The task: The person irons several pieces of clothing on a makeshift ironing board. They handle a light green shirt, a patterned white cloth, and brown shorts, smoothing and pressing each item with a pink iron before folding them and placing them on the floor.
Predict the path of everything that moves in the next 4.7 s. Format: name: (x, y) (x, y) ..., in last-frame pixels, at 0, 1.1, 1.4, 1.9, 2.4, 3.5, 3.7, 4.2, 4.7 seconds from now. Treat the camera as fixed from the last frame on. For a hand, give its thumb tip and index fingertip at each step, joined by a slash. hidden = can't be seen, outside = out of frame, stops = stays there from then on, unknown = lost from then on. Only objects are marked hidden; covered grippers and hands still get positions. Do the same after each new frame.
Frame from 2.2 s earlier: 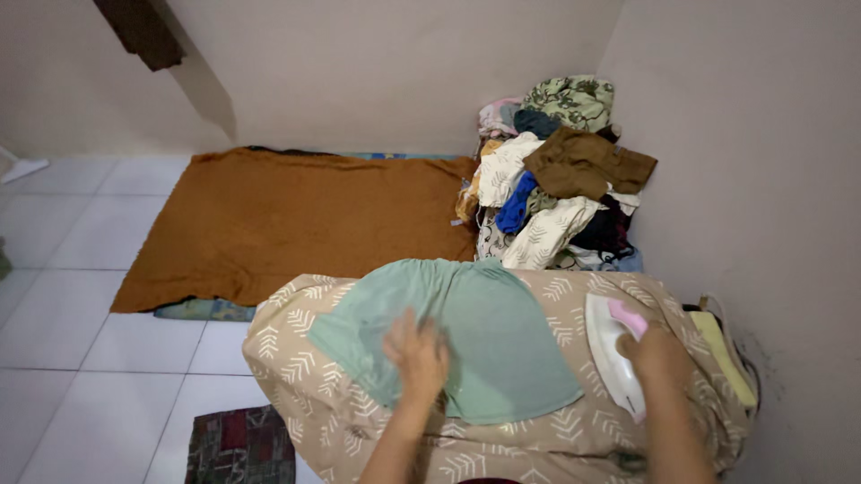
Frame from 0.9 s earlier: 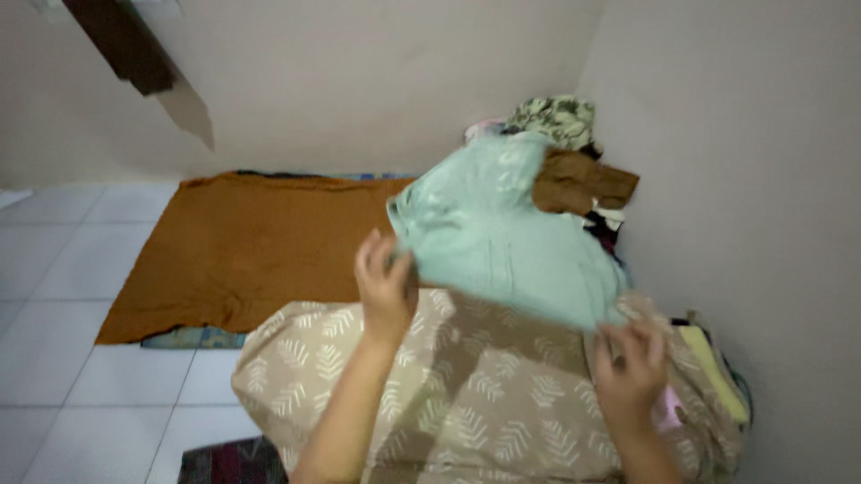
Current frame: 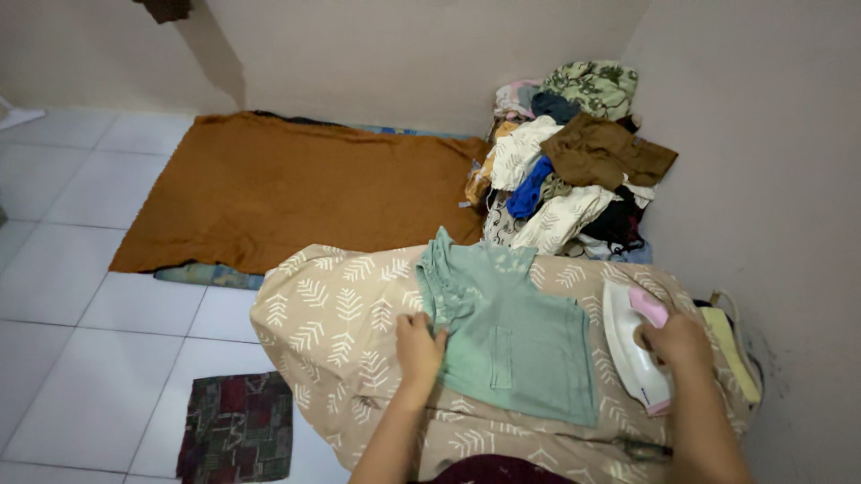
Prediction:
light green shorts: (500, 329) (493, 324) (487, 329) (501, 326) (498, 326) (402, 309) (419, 306) (440, 254) (444, 275)
pink and white iron: (638, 343) (515, 375) (534, 325) (626, 345) (646, 353) stops
left hand: (445, 330)/(428, 322) (423, 327)/(419, 333) (422, 326)/(418, 331) (425, 323)/(418, 328) (443, 324)/(436, 318) (422, 344)/(431, 334) (390, 345)/(405, 339) (349, 211)/(356, 203) (335, 274)/(318, 259)
right hand: (640, 323)/(660, 312) (522, 385)/(525, 364) (542, 323)/(550, 307) (634, 338)/(651, 326) (552, 371)/(562, 348) (493, 334)/(490, 298) (472, 328)/(469, 289) (546, 224)/(543, 216) (527, 310)/(529, 291)

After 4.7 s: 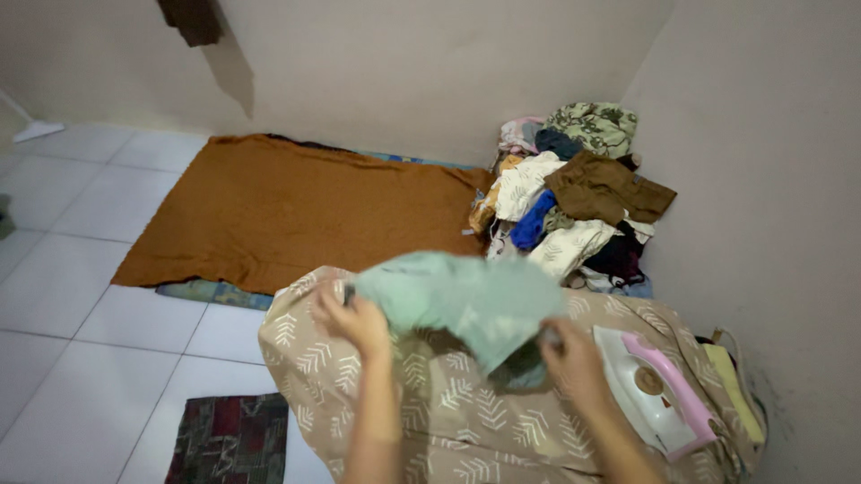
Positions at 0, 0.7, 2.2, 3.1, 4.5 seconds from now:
light green shorts: (464, 302) (464, 326) stops
pink and white iron: (655, 390) (655, 390) (655, 390) (628, 375) (521, 330)
left hand: (355, 295)/(340, 279) (460, 360)/(465, 339) (479, 372)/(465, 339) (447, 367)/(442, 347) (419, 351)/(411, 336)
right hand: (545, 343)/(548, 324) (570, 371)/(579, 362) (476, 354)/(478, 324) (636, 372)/(654, 360) (528, 325)/(541, 317)

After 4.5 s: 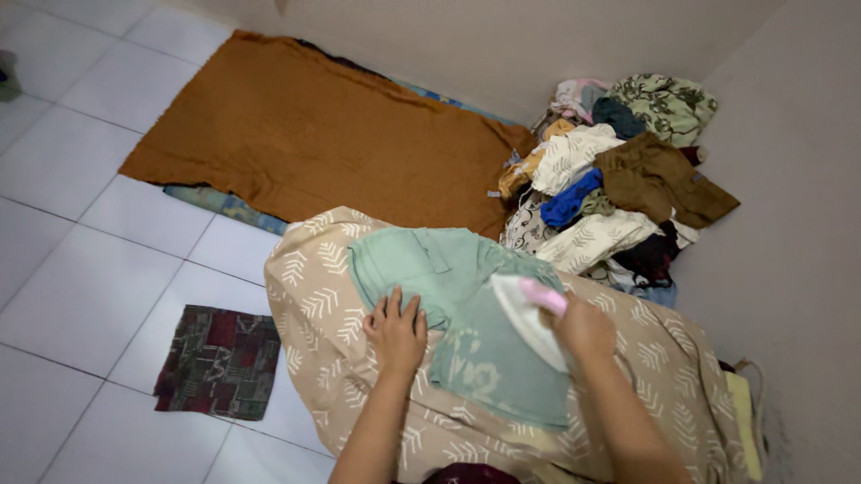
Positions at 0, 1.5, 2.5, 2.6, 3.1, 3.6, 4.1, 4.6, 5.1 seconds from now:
light green shorts: (464, 307) (464, 307) (464, 307) (476, 303) (445, 284) (431, 282) (435, 266) (538, 256) (595, 262)
pink and white iron: (538, 319) (527, 377) (640, 386) (650, 386) (668, 397) stops
left hand: (423, 315)/(418, 297) (431, 323)/(418, 301) (528, 393)/(520, 371) (545, 437)/(541, 404) (462, 293)/(464, 288) (378, 281)/(363, 266) (410, 262)/(397, 241) (506, 260)/(519, 247) (536, 259)/(550, 244)
right hand: (544, 312)/(559, 306) (534, 376)/(548, 365) (644, 382)/(658, 378) (658, 382)/(683, 379) (624, 369)/(639, 357) (513, 318)/(518, 307) (485, 240)/(481, 232) (564, 280)/(630, 251) (631, 313)/(651, 272)

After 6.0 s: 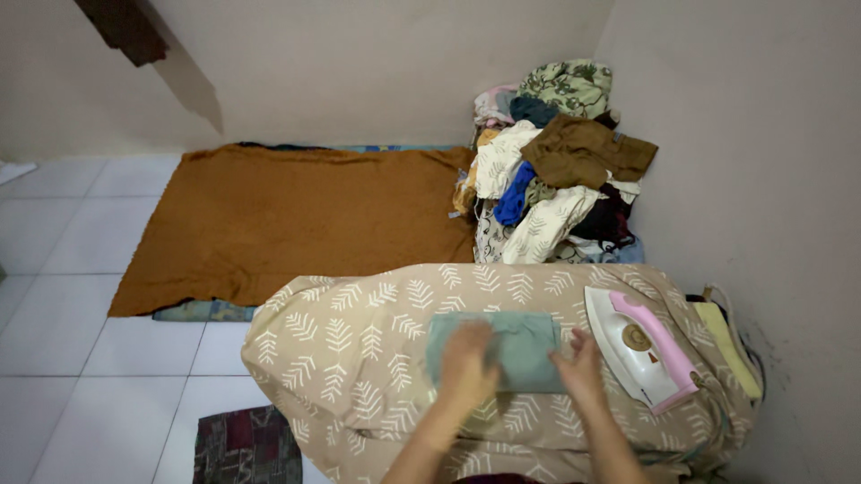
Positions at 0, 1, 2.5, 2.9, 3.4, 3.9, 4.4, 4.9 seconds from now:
light green shorts: (500, 352) (496, 335) (465, 336) stops
pink and white iron: (642, 347) (642, 347) (616, 340) (538, 332) (480, 315) (509, 374) (463, 313) (492, 383)
left hand: (492, 360)/(490, 328) (444, 317)/(462, 305) (417, 349)/(406, 329) (447, 334)/(431, 306) (436, 339)/(423, 311) (433, 334)/(420, 308) (408, 339)/(390, 316) (395, 332)/(388, 319)
right hand: (552, 349)/(575, 328) (605, 371)/(620, 363) (624, 336)/(646, 319) (553, 326)/(568, 306) (487, 302)/(503, 284) (539, 371)/(543, 355) (472, 305)/(485, 283) (514, 383)/(522, 370)

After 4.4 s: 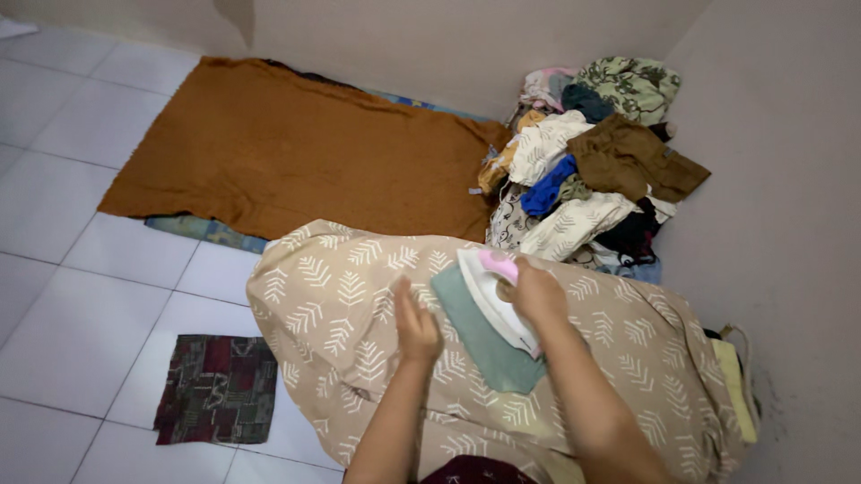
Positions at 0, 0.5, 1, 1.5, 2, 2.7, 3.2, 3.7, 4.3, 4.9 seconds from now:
light green shorts: (484, 329) (484, 329) (484, 329) (491, 314) (485, 310) (450, 313) (247, 362) (224, 388) stops
pink and white iron: (500, 296) (518, 374) (672, 339) (650, 319) (652, 345) (627, 340) stops
left hand: (423, 306)/(408, 280) (410, 296)/(406, 282) (451, 324)/(432, 311) (457, 326)/(437, 311) (457, 319)/(453, 315) (435, 314)/(414, 288) (205, 381)/(175, 368) (190, 482)/outside (422, 350)/(415, 324) (505, 294)/(494, 261)
right hand: (498, 286)/(515, 267) (527, 372)/(536, 361) (663, 345)/(677, 340) (649, 315)/(668, 298) (619, 363)/(624, 335) (580, 362)/(586, 347) (552, 339)/(552, 323) (560, 332)/(560, 318) (482, 379)/(493, 344) (527, 243)/(532, 234)

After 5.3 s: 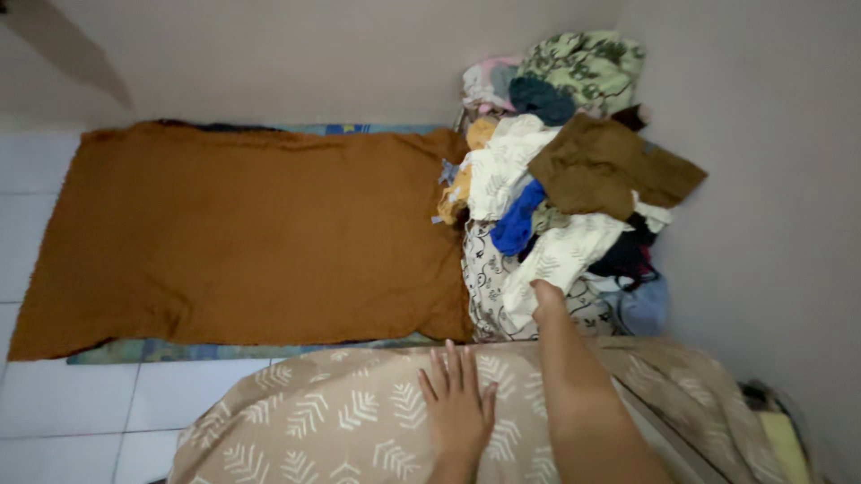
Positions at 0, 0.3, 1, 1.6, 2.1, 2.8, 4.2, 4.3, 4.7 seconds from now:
white leaf-patterned garment: (562, 259) (569, 263) (844, 88) (536, 472) outside outside outside outside (644, 462)
left hand: (493, 382)/(463, 346) (496, 385)/(462, 350) (498, 387)/(469, 351) outside/(512, 427) outside outside/(452, 453) outside (347, 477)/(354, 445) (161, 476)/(194, 382)
right hand: (529, 277)/(529, 279) (545, 276)/(546, 277) outside outside outside/(501, 459) outside outside/(700, 473) (693, 437)/(661, 410) outside

